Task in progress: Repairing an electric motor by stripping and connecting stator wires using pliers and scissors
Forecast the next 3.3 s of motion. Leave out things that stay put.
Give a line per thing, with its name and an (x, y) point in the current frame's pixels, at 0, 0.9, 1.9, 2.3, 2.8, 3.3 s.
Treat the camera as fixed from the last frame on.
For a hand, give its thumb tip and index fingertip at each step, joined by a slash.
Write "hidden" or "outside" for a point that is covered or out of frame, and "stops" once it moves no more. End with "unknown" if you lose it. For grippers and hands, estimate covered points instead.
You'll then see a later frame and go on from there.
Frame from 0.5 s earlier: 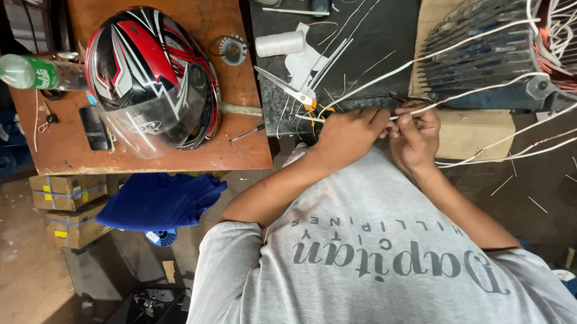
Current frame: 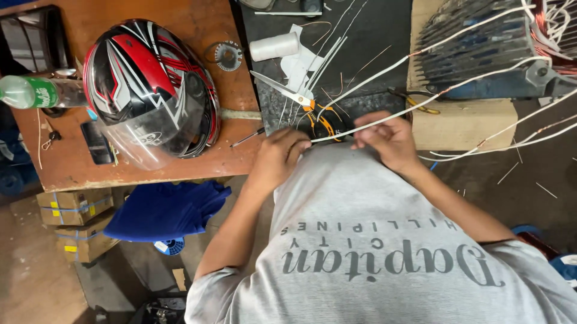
white sleeved stator wire: (482, 141) (482, 141) (482, 141) (482, 141) (479, 143) (525, 150)
thin white insulation sleeve: (327, 62) (327, 62) (327, 62) (327, 62) (328, 50) (344, 153)
left hand: (311, 142)/(310, 143) (309, 146)/(307, 151) (300, 130)/(302, 118) (317, 80)/(310, 74) (315, 73)/(310, 70) (315, 143)/(327, 145)
right hand: (359, 133)/(356, 120) (376, 128)/(372, 128) (366, 132)/(371, 113) (373, 156)/(366, 147) (406, 156)/(413, 144) (396, 182)/(388, 176)

